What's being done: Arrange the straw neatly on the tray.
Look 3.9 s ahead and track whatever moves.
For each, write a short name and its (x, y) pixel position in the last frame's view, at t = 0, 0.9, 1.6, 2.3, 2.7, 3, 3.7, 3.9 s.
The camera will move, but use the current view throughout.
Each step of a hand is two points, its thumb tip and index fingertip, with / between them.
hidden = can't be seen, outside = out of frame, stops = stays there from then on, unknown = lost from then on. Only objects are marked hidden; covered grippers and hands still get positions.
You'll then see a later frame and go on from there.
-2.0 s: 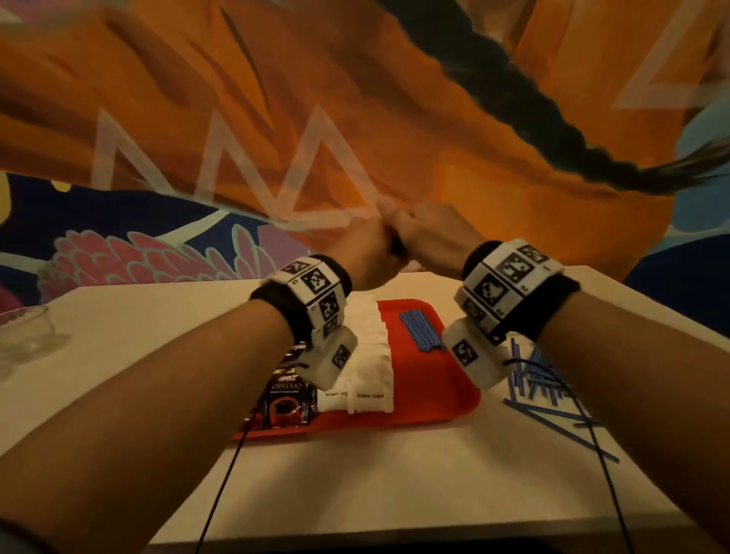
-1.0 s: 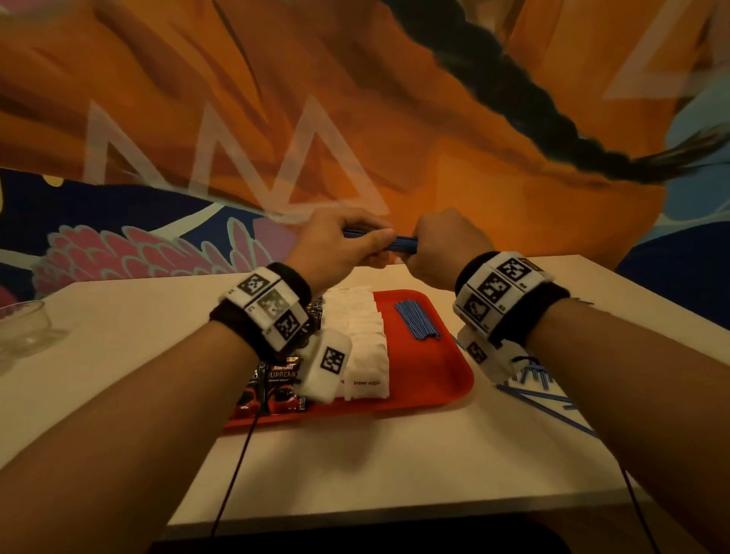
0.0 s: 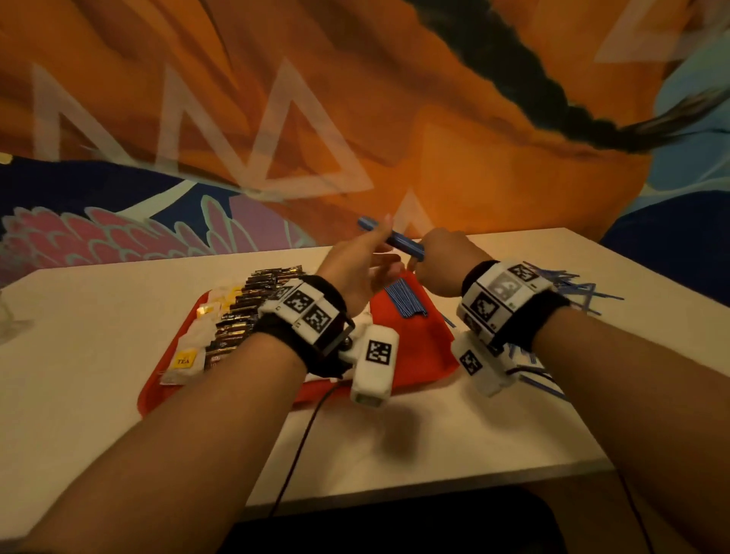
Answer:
bundle of blue straws: (394, 239) (438, 349) (432, 350) (433, 358) stops
bundle of blue straws: hidden hidden hidden hidden (548, 354) (546, 339) (540, 320) (528, 322)
left hand: (393, 221)/(394, 244) (442, 327)/(435, 331) (422, 343)/(417, 340) (447, 317)/(427, 313) (544, 388)/(499, 330) (540, 365)/(508, 329) (534, 331)/(516, 290) (540, 327)/(519, 273)
right hand: (414, 263)/(423, 261) (471, 339)/(443, 320) (432, 349)/(424, 329) (464, 317)/(464, 302) (590, 377)/(570, 330) (561, 354)/(545, 328) (566, 325)/(566, 308) (566, 334)/(591, 321)

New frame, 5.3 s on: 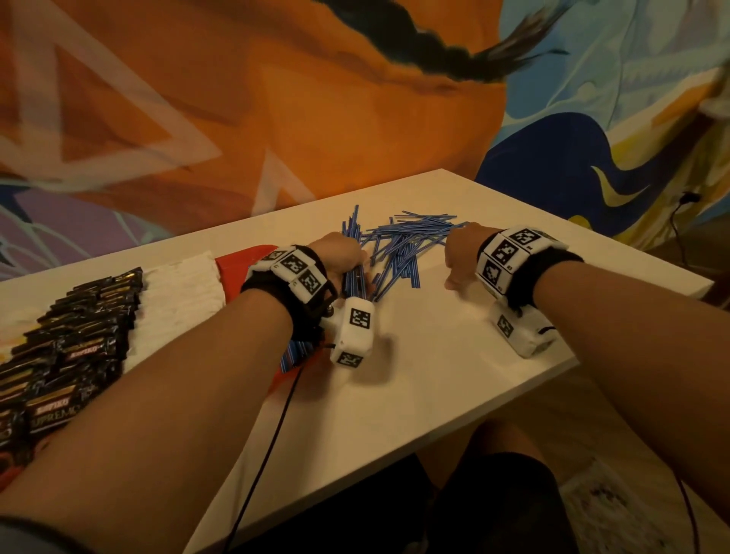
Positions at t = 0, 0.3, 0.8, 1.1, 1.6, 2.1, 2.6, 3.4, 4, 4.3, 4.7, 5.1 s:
bundle of blue straws: (356, 260) (341, 236) (256, 153) (191, 135) (125, 122) (220, 144) (232, 146) (113, 121) (174, 154) (209, 151) (240, 186) (232, 160)
left hand: (361, 258)/(367, 258) (346, 232)/(353, 228) (234, 103)/(267, 147) (162, 96)/(207, 131) (112, 84)/(166, 133) (256, 136)/(230, 177) (268, 155)/(246, 185) (129, 71)/(140, 126) (198, 116)/(203, 167) (236, 161)/(228, 182) (249, 194)/(235, 185) (244, 157)/(234, 143)
right hand: (441, 284)/(460, 265) (443, 289)/(457, 271) (304, 223)/(305, 226) (252, 210)/(250, 217) (227, 210)/(203, 197) (256, 19)/outside (228, 33)/(231, 5) (213, 94)/(209, 152) (215, 100)/(202, 177) (167, 29)/(183, 75) (245, 198)/(224, 173) (262, 168)/(275, 174)

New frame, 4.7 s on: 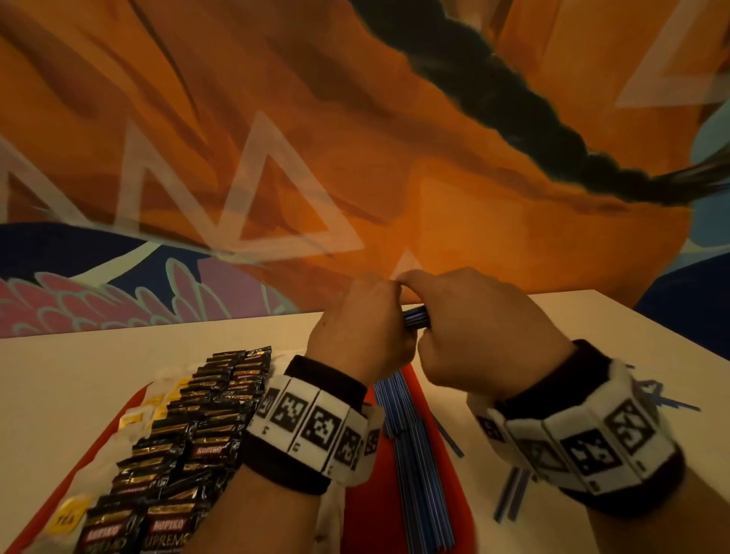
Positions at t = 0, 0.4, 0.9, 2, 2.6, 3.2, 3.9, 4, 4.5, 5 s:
bundle of blue straws: (413, 319) (412, 290) (391, 270) (385, 295) (372, 392) (381, 405) (376, 407) (376, 408) (379, 408) (375, 396)
left hand: (409, 318)/(403, 311) (430, 294)/(422, 278) (386, 254)/(391, 255) (386, 271)/(404, 300) (370, 369)/(367, 379) (386, 386)/(369, 390) (379, 406)/(378, 390) (379, 405)/(379, 387) (376, 409)/(384, 388) (524, 401)/(484, 385)
right hand: (418, 336)/(398, 300) (431, 295)/(441, 301) (421, 249)/(428, 210) (401, 323)/(404, 313) (404, 390)/(419, 373) (408, 373)/(427, 372) (415, 396)/(407, 384) (414, 398)/(407, 386) (418, 395)/(411, 384) (536, 379)/(537, 368)

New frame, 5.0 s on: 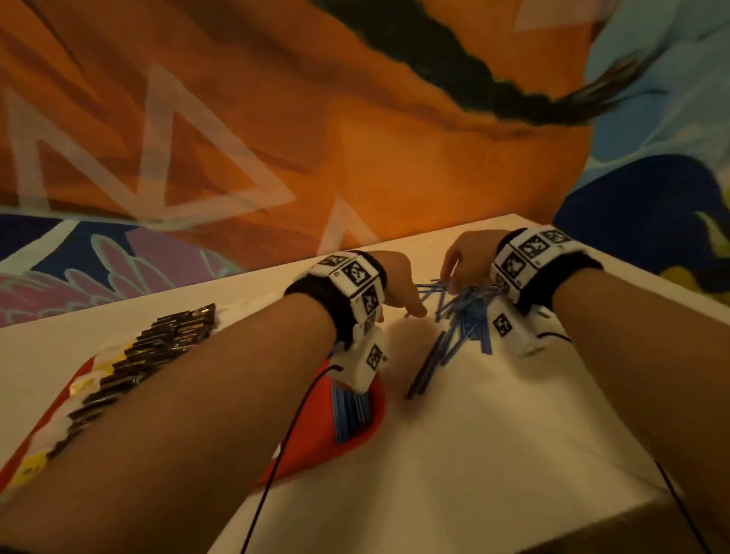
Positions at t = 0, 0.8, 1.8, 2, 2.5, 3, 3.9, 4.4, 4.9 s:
bundle of blue straws: (465, 314) (462, 312) (476, 308) (470, 313) (462, 305) (438, 306) (408, 266) (381, 262) (347, 239)
left hand: (428, 305)/(401, 300) (454, 354)/(422, 335) (481, 322)/(448, 305) (477, 326)/(440, 309) (439, 316)/(430, 308) (433, 303)/(425, 306) (432, 235)/(415, 266) (420, 238)/(384, 267) (372, 199)/(353, 236)
right hand: (444, 289)/(448, 281) (497, 311)/(472, 274) (511, 323)/(505, 305) (510, 312)/(486, 298) (516, 311)/(517, 291) (516, 301)/(517, 288) (445, 208)/(446, 224) (398, 161)/(380, 148) (347, 151)/(342, 139)

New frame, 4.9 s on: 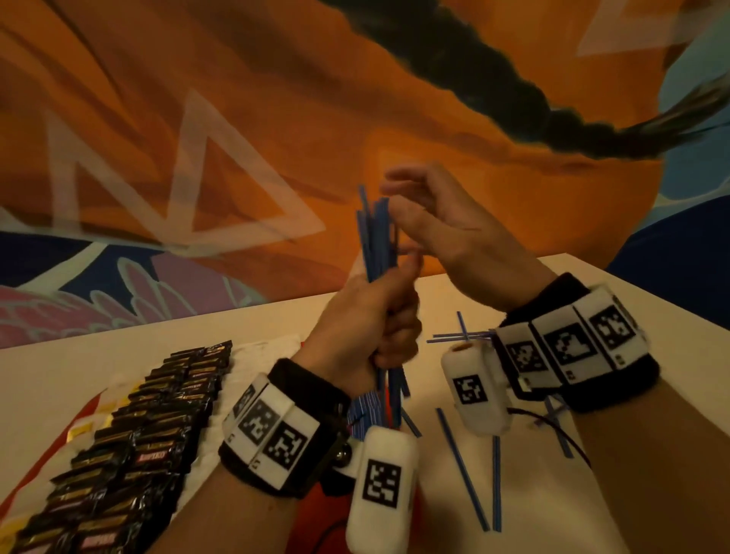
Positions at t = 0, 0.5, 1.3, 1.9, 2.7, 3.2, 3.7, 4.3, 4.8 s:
bundle of blue straws: (383, 303) (249, 244) (260, 248) (339, 287) (344, 280) (341, 248) (335, 256) (321, 268) (313, 268)
left hand: (417, 254)/(390, 297) (291, 208)/(295, 263) (329, 225)/(326, 275) (358, 296)/(343, 318) (392, 300)/(375, 257) (366, 240)/(368, 232) (354, 221)/(364, 236) (325, 207)/(333, 245) (314, 201)/(338, 244)
right hand: (389, 195)/(383, 179) (344, 246)/(313, 300) (347, 244)/(301, 292) (344, 279)/(364, 303) (398, 265)/(413, 283) (371, 264)/(394, 256) (411, 172)/(370, 202) (358, 277)/(354, 259) (384, 198)/(358, 190)

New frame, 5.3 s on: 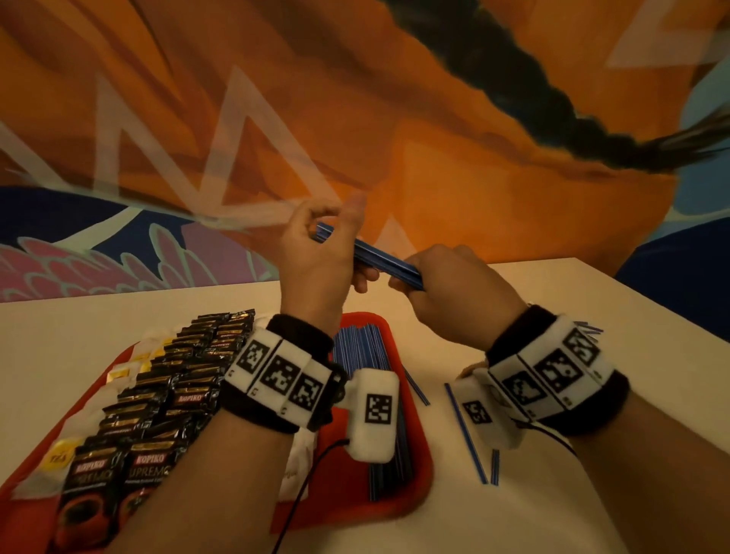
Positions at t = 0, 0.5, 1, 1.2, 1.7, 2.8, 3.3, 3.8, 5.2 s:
bundle of blue straws: (371, 256) (351, 322) (367, 446) (368, 451) (365, 471) (365, 471) (365, 471) (365, 471) hidden
loose bunch of blue straws: (560, 346) (560, 346) (560, 346) (560, 346) (560, 346) (560, 346) (537, 356) (539, 353) hidden
left hand: (358, 193)/(352, 216) (354, 294)/(359, 313) (372, 413)/(365, 414) (376, 422)/(364, 412) (371, 394)/(352, 384) (455, 423)/(435, 393) (513, 446)/(510, 409) (493, 357)/(492, 344) unknown
right hand: (397, 281)/(394, 282) (363, 399)/(363, 343) (405, 429)/(399, 394) (401, 436)/(395, 401) (398, 451)/(386, 408) (567, 420)/(557, 390) (568, 357)/(563, 325) (575, 345)/(560, 324) unknown

